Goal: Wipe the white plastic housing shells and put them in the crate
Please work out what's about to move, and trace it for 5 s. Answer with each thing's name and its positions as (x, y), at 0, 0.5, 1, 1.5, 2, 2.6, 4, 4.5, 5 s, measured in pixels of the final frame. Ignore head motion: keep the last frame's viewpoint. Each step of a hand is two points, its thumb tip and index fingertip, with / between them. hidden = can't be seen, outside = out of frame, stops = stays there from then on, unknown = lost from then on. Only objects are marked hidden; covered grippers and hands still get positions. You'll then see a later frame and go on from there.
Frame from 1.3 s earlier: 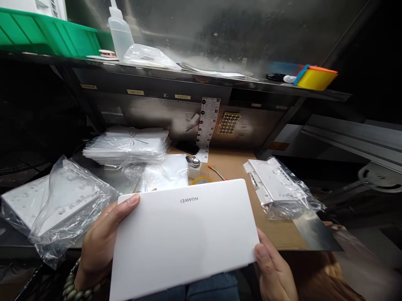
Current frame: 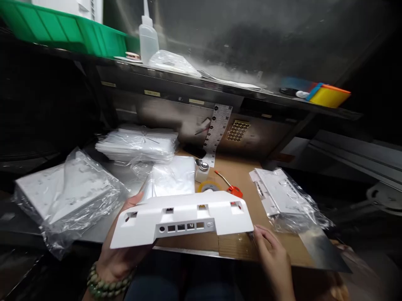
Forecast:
white plastic housing shell: (183, 217) (177, 212) (165, 218) (176, 213) (187, 207) (172, 204) outside outside outside
red air blow gun: (235, 192) (235, 192) (235, 192) (235, 192) (235, 192) (233, 198) hidden outside outside
left hand: (147, 195)/(167, 197) (132, 193)/(160, 192) (128, 198)/(158, 198) (134, 196)/(159, 194) (138, 189)/(167, 185) (133, 229)/(140, 216) outside outside outside
right hand: (256, 229)/(252, 229) (246, 236)/(250, 225) (247, 235)/(251, 225) (246, 236)/(251, 225) (247, 238)/(252, 225) (243, 227)/(250, 220) unknown

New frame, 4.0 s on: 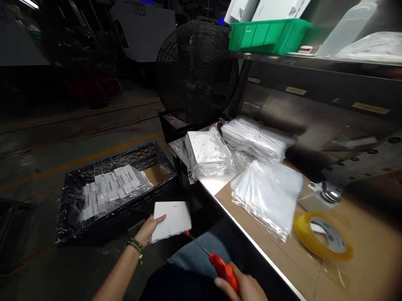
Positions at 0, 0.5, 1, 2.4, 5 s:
white plastic housing shell: (171, 220) (173, 212) (177, 211) hidden hidden
red air blow gun: hidden (231, 266) (244, 270) outside outside
small white wiping pad: (319, 228) (319, 228) (319, 228) hidden (344, 221)
left hand: (167, 216)/(167, 213) (163, 208)/(168, 208) (172, 220)/(172, 213) unknown

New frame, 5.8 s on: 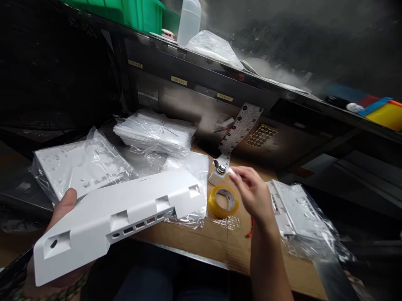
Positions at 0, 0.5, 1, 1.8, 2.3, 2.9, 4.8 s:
white plastic housing shell: (122, 213) (149, 223) (179, 213) (184, 208) (179, 219) (178, 228) (191, 212)
small white wiping pad: (231, 171) (229, 212) (254, 220) (119, 290) (264, 224) (261, 220) (281, 219)
left hand: (74, 199)/(108, 195) (103, 204)/(128, 193) (121, 192)/(158, 185) (136, 200)/(174, 194) (111, 202)/(142, 186) (162, 230)/(161, 225) (155, 224)/(174, 182)
right hand: (231, 174)/(228, 169) (227, 216)/(229, 220) (251, 221)/(257, 219) outside (271, 217)/(260, 212) (266, 220)/(260, 213) (272, 225)/(272, 215)

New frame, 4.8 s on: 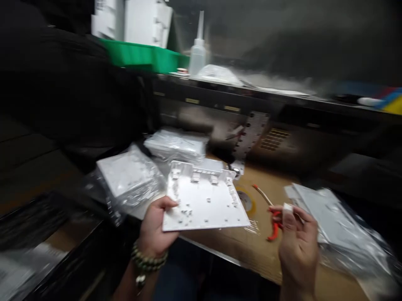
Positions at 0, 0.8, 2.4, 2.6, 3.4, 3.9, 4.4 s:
white plastic housing shell: (204, 199) (189, 203) (180, 229) (183, 228) (184, 233) (191, 233) (192, 238)
small white wiping pad: (288, 209) (185, 246) (226, 196) (228, 197) (183, 194) (189, 196) (187, 199)
left hand: (178, 203)/(191, 177) (170, 211)/(165, 180) (140, 243)/(147, 201) (148, 245)/(155, 200) (181, 249)/(173, 198) (189, 251)/(183, 198) (185, 257)/(184, 199)
right hand: (278, 213)/(280, 207) (204, 245)/(198, 241) (230, 200)/(228, 195) (232, 201)/(231, 196) (190, 200)/(186, 192) (199, 203)/(195, 195) (198, 206)/(193, 200)

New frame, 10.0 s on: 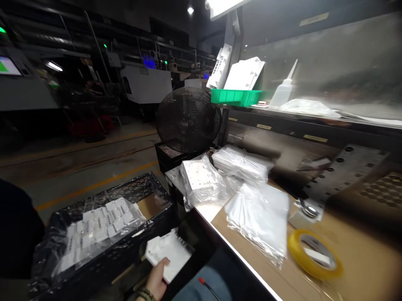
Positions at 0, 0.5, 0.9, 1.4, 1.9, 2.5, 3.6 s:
white plastic housing shell: (170, 253) (199, 260) (234, 268) (302, 285) outside outside outside

